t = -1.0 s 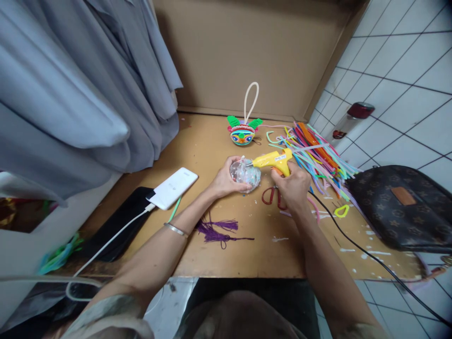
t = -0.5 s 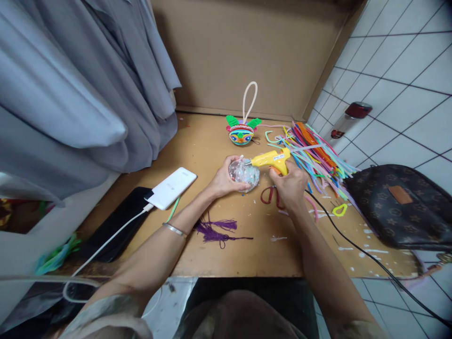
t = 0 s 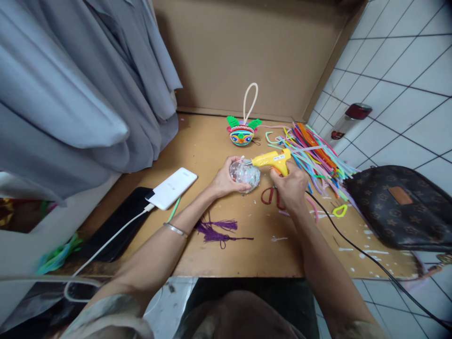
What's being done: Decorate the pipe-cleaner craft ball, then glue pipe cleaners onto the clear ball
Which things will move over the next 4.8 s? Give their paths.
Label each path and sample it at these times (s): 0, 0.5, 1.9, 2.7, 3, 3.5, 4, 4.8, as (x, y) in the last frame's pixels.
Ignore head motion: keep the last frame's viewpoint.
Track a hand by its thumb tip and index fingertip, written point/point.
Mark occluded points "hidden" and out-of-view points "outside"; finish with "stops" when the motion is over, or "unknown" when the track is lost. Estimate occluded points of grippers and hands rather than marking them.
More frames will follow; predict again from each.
right hand: (274, 169)/(277, 174) (274, 170)/(278, 175) (272, 167)/(276, 171) (273, 170)/(279, 174) (274, 171)/(279, 174) (272, 166)/(277, 168) (277, 170)/(282, 171) (280, 169)/(286, 170)

